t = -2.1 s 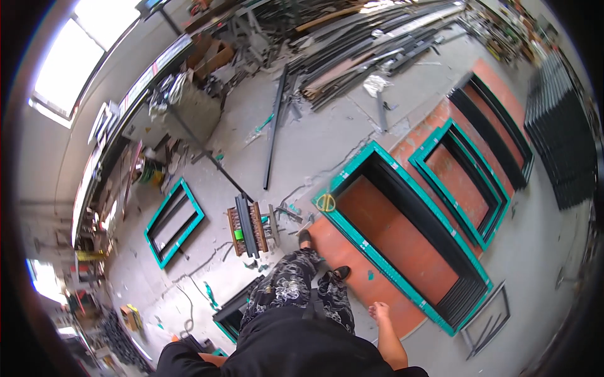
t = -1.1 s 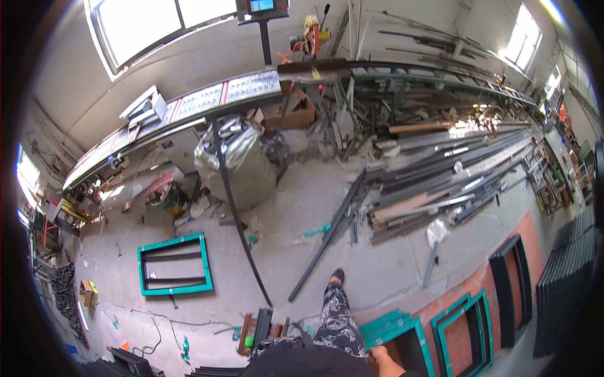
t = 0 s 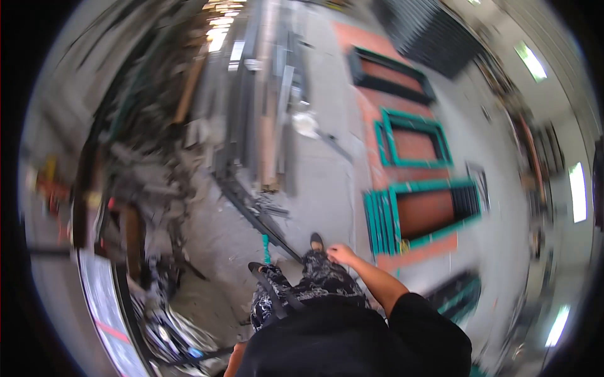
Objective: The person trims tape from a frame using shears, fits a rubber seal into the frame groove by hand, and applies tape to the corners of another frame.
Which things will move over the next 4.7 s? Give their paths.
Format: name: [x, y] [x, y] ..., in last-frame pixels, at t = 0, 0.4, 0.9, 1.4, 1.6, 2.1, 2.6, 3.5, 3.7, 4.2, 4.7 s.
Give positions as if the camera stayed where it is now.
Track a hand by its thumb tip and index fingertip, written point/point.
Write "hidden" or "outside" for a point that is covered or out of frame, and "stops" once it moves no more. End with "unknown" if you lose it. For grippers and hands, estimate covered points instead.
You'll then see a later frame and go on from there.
yellow-handled shears: [404, 246] [404, 246] [404, 246] [404, 246] [404, 246] [402, 260] [365, 323] stops
dark grey seal strip: [370, 315] [370, 315] [370, 315] [370, 315] [370, 315] [370, 315] [370, 315] [384, 306] [409, 290] [417, 251] [416, 232]
dark grey seal strip: [372, 315] [372, 315] [372, 315] [372, 315] [372, 315] [372, 315] [372, 315] [382, 309] [407, 292] [436, 214] [415, 233]
left hand: [243, 331]/[244, 331] [238, 280]/[238, 279] [323, 229]/[317, 230] [382, 216]/[378, 213] [380, 217]/[378, 214] [373, 230]/[373, 228] [394, 244]/[400, 240] [392, 254]/[397, 246] [402, 273]/[401, 265] [430, 220]/[426, 220] [411, 232]/[406, 226]
right hand: [326, 252]/[328, 256] [354, 285]/[352, 288] [371, 286]/[369, 288] [375, 285]/[371, 286] [391, 262]/[391, 262] [396, 261]/[399, 262] [361, 319]/[360, 326] [381, 305]/[379, 308] [405, 289]/[404, 290] [414, 257]/[414, 258] [413, 234]/[408, 234]

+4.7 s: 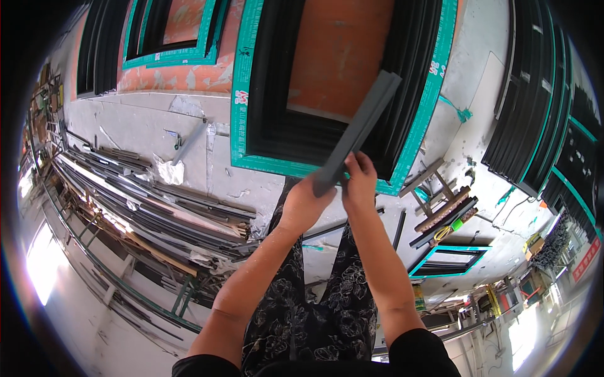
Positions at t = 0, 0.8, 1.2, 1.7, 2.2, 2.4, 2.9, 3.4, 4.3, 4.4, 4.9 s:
dark grey seal strip: [355, 134] [321, 153] [314, 156] [316, 159] [319, 159] [320, 154] [321, 158] [324, 158] [323, 160] stops
dark grey seal strip: [359, 130] [312, 157] [314, 150] [315, 145] [314, 137] [314, 132] [314, 133] [315, 130] [311, 133] [311, 133] [316, 159]
left hand: [336, 190]/[320, 174] [285, 184]/[284, 160] [298, 166]/[302, 147] [298, 160]/[296, 146] [292, 158]/[290, 144] [290, 154]/[287, 140] [288, 156]/[285, 143] [286, 156]/[282, 141] [290, 157]/[281, 147] [290, 157]/[281, 147] [290, 179]/[301, 147]
right hand: [352, 152]/[349, 149] [365, 171]/[369, 150] [346, 173]/[354, 160] [346, 174]/[356, 163] [336, 164]/[347, 159] [336, 150]/[347, 153] [332, 152]/[343, 159] [337, 178]/[352, 156] [356, 171]/[358, 162] [357, 170]/[359, 162] [364, 175]/[365, 165]

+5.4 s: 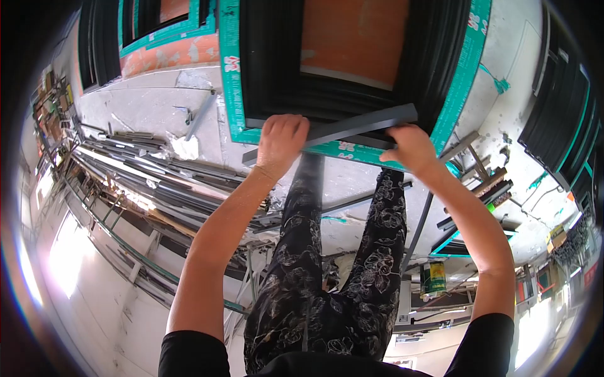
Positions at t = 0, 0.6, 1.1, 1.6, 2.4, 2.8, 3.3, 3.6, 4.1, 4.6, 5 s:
dark grey seal strip: [340, 136] [340, 138] [331, 139] [334, 141] [356, 52] stops
dark grey seal strip: [332, 132] [325, 133] [321, 132] [325, 134] [330, 140] [340, 120] [336, 112] [337, 119] [336, 120] [335, 124] [336, 125]
black window frame with green tape: [351, 42] [351, 42] [351, 42] [353, 26] [358, 24] stops
left hand: [296, 141]/[305, 119] [290, 148]/[298, 119] [298, 147]/[294, 118] [301, 148]/[298, 123] [318, 164]/[301, 146] [328, 127]/[320, 112] [319, 114]/[305, 107] [319, 118]/[309, 109] [314, 119]/[310, 107] [302, 137]/[306, 109] [298, 126]/[305, 110]
right hand: [386, 163]/[391, 142] [375, 154]/[377, 135] [362, 164]/[366, 131] [367, 166]/[366, 132] [368, 157]/[367, 136] [362, 137]/[365, 119] [352, 123]/[356, 108] [348, 126]/[354, 114] [358, 125]/[357, 118] [368, 137]/[373, 124] [385, 146]/[377, 120]

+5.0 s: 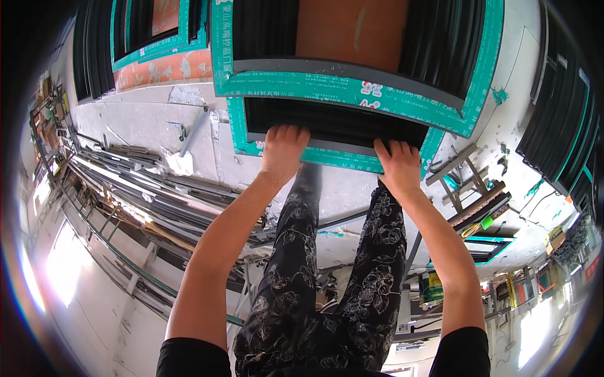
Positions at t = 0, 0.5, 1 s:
dark grey seal strip: [335, 146] [365, 84] [344, 77]
black window frame with green tape: [347, 57] [363, 39] [353, 9]
left hand: [296, 147]/[303, 131] [310, 100]/[320, 72] [339, 177]/[347, 154]
right hand: [386, 167]/[378, 141] [413, 116]/[413, 89] [469, 219]/[472, 218]

